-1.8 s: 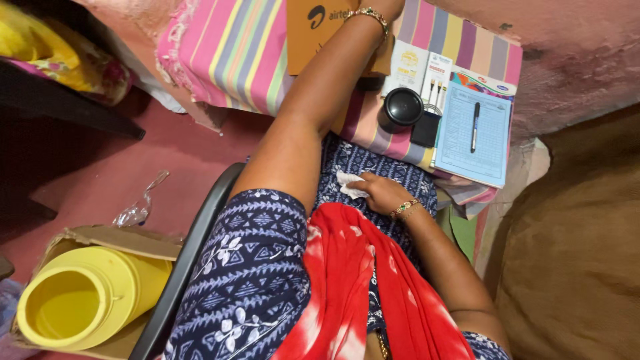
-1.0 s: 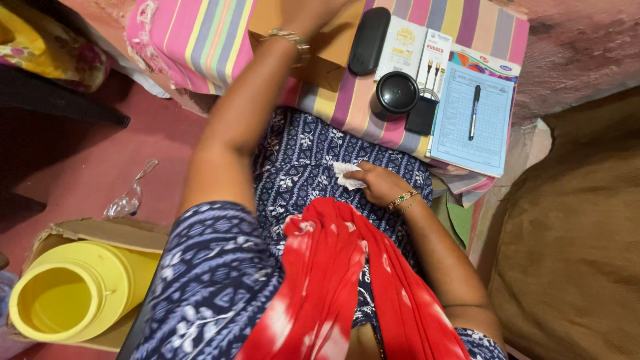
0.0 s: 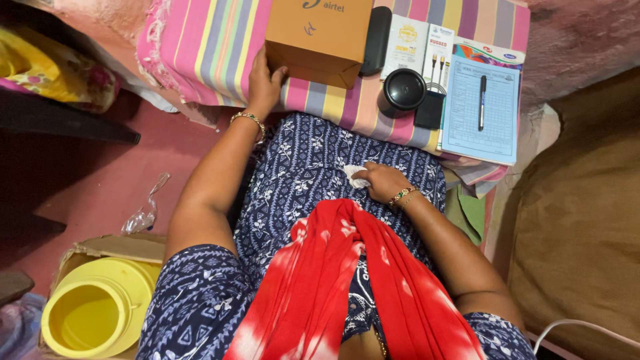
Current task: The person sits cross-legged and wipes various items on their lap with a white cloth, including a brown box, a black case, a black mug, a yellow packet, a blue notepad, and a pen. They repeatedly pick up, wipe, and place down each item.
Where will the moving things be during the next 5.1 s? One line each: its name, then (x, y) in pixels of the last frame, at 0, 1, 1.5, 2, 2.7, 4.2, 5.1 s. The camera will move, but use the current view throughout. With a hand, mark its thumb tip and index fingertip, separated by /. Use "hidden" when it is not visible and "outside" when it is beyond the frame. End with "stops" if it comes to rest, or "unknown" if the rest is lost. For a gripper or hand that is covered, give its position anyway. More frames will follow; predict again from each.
brown Airtel box: (317, 35) (317, 29) (317, 29) (317, 29) (311, 39) (193, 35) (193, 35)
black glasses case: (377, 40) (377, 40) (377, 40) (377, 40) (377, 40) (366, 46) (271, 11)
white cloth: (356, 176) (356, 174) (454, 316) (453, 280) (371, 204) (366, 198) (366, 200)
left hand: (286, 69)/(264, 42) (287, 85)/(252, 51) (287, 85)/(252, 51) (270, 81)/(245, 53) (366, 76)/(362, 38) (377, 79)/(362, 45) (304, 44)/(302, 34)
right hand: (373, 186)/(354, 179) (368, 184)/(355, 176) (417, 146)/(409, 136) (427, 188)/(406, 172) (374, 203)/(362, 200) (370, 198)/(363, 197) (369, 198)/(362, 197)

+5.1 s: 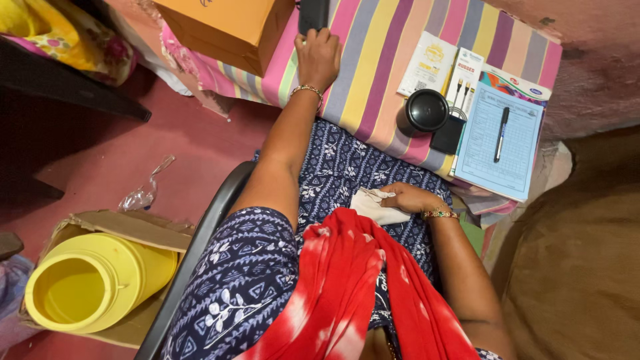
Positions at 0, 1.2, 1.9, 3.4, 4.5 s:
black lidded mug: (423, 113) (407, 91) (304, 35) (302, 41) (302, 41)
white packet: (428, 64) (428, 64) (428, 64) (348, 30) (338, 30)
yellow packet: hidden (437, 85) (437, 85) (437, 85) (380, 28)
left hand: (336, 45)/(335, 35) (405, 114)/(390, 72) (307, 66)/(293, 47) (384, 102)/(366, 63) (372, 70)/(375, 63)

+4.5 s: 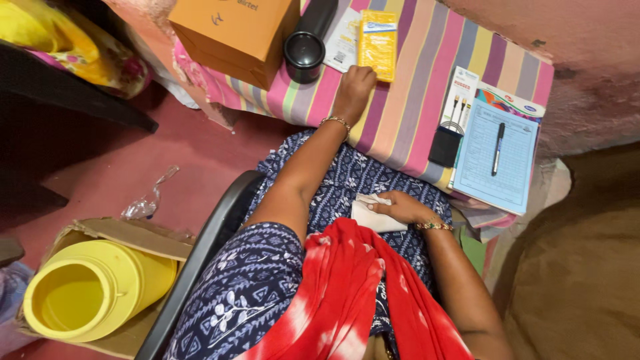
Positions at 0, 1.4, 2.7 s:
yellow packet: (378, 45) (350, 45) (350, 45)
small black wallet: (445, 147) (449, 139) (335, 79)
left hand: (371, 84)/(374, 78) (435, 179)/(449, 139) (327, 94)/(334, 83)

